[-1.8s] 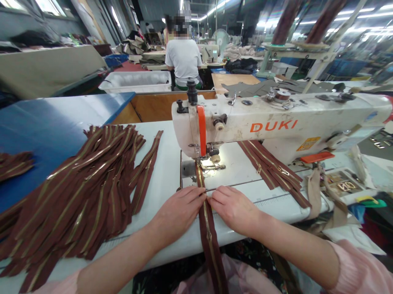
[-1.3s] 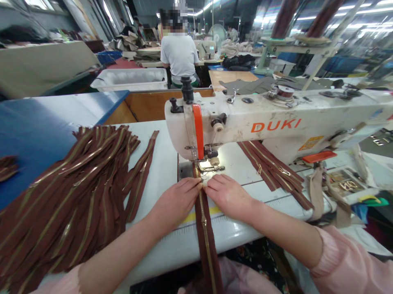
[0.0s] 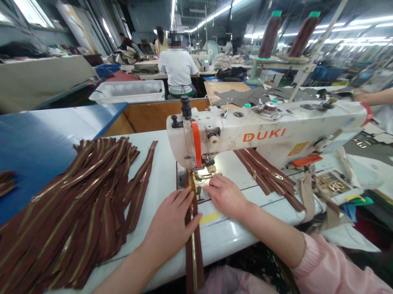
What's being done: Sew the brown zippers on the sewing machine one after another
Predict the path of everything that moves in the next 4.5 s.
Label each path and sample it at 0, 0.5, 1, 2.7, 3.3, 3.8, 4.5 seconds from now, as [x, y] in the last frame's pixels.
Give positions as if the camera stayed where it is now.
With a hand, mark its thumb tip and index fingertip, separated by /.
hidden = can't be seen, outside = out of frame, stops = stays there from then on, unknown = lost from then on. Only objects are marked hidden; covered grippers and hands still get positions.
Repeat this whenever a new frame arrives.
brown zipper with gold teeth: [192, 225] [142, 217] [76, 208] [88, 198] stops
brown zipper with gold teeth: [252, 171] [252, 171] [240, 180] [239, 227] [184, 225] [190, 195] [191, 190]
right hand: [210, 191]/[207, 194] [262, 177]/[258, 177] [248, 185]/[245, 174] [233, 186]/[231, 193] [196, 238]/[194, 249] [197, 196]/[201, 202] [198, 198]/[197, 199]

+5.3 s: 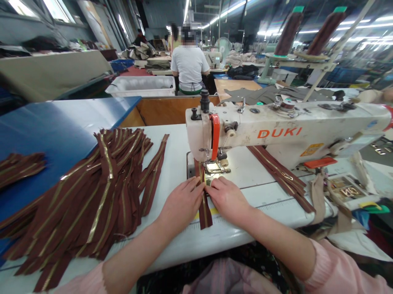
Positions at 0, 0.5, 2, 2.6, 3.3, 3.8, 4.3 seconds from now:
brown zipper with gold teeth: [202, 183] [201, 174] [205, 173] [207, 172] [205, 172] [206, 171] [204, 175]
left hand: [200, 193]/[205, 186] [202, 182]/[205, 177] [206, 183]/[209, 177] [208, 184]/[209, 178] [207, 185]/[209, 178] [207, 184]/[209, 177] [210, 198]/[210, 187]
right hand: [210, 193]/[208, 193] [215, 162]/[210, 164] [206, 164]/[205, 165] [205, 164]/[205, 164] [206, 165]/[204, 164] [204, 165]/[204, 164] [220, 165]/[215, 168]

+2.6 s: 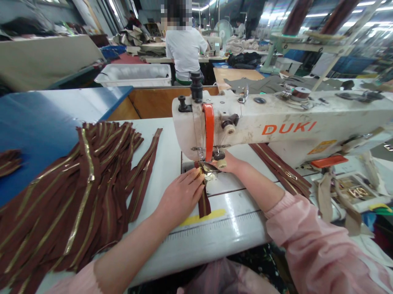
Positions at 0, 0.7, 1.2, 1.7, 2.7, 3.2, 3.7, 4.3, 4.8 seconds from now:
left hand: [203, 185]/[205, 178] [202, 186]/[205, 178] [202, 185]/[205, 177] [205, 201]/[206, 189] [202, 227]/[210, 216] [203, 223]/[213, 210] [204, 224]/[214, 213] stops
right hand: [201, 163]/[201, 162] [201, 163]/[200, 162] [200, 163]/[199, 162] [217, 164]/[211, 167] [215, 218]/[210, 219] [215, 223]/[211, 219] [214, 196]/[209, 197] [208, 190]/[209, 192] [208, 190]/[209, 193]

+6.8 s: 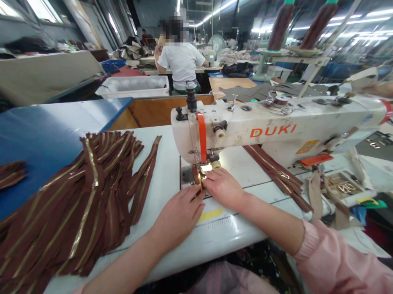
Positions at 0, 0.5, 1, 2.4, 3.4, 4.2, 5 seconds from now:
brown zipper with gold teeth: [196, 170] [197, 167] [197, 166] [187, 185] [159, 212] [138, 234] [132, 243]
left hand: [203, 204]/[207, 194] [202, 194]/[206, 185] [198, 184]/[201, 179] [185, 195]/[196, 195] [151, 218]/[170, 197] [196, 194]/[199, 195] [189, 199]/[196, 198]
right hand: [204, 186]/[207, 188] [205, 182]/[205, 184] [205, 181]/[206, 183] [207, 191]/[205, 194] [194, 187]/[195, 189] [209, 186]/[203, 189] [207, 187]/[206, 192]

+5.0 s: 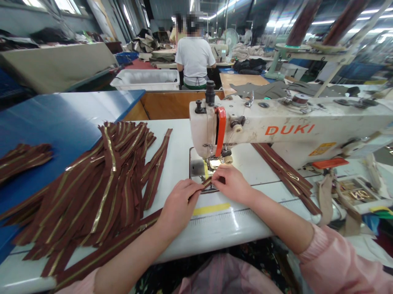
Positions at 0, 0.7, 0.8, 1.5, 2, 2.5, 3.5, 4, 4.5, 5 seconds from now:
brown zipper with gold teeth: [146, 225] [144, 225] [144, 225] [198, 236] [198, 232] [210, 228] [212, 225] [213, 222] stops
left hand: [198, 190]/[205, 190] [196, 195]/[207, 188] [196, 195]/[207, 188] [205, 191]/[210, 194] [198, 193]/[210, 189] [203, 187]/[211, 180] [207, 182]/[215, 176] stops
right hand: [215, 180]/[214, 186] [216, 180]/[213, 185] [216, 180]/[213, 185] [210, 176]/[210, 178] [211, 173]/[210, 176] [215, 189]/[214, 191] [214, 185]/[215, 189] [213, 185]/[215, 187] [214, 185]/[215, 187] [214, 182]/[215, 184]

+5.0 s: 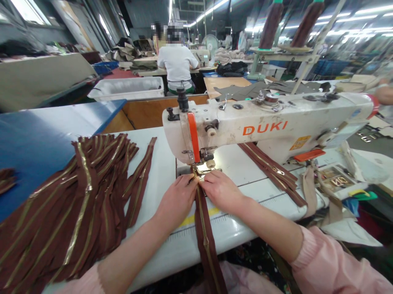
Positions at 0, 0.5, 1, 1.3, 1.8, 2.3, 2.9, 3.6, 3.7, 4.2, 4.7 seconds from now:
left hand: [194, 188]/[201, 182] [202, 234]/[210, 224] [210, 234]/[213, 225] [207, 234]/[214, 225] [204, 227]/[212, 220] [199, 212]/[207, 206] [199, 212]/[206, 206] [199, 211]/[206, 206] [198, 212]/[206, 206] [198, 210]/[205, 204] [196, 198]/[202, 192]
right hand: [202, 189]/[203, 191] [212, 206]/[207, 208] [211, 210]/[207, 217] [210, 212]/[207, 217] [209, 217]/[207, 214] [215, 212]/[211, 211] [213, 215]/[211, 214] [210, 214]/[210, 214] [210, 214]/[211, 215] [210, 213]/[211, 214] [207, 198]/[208, 199]

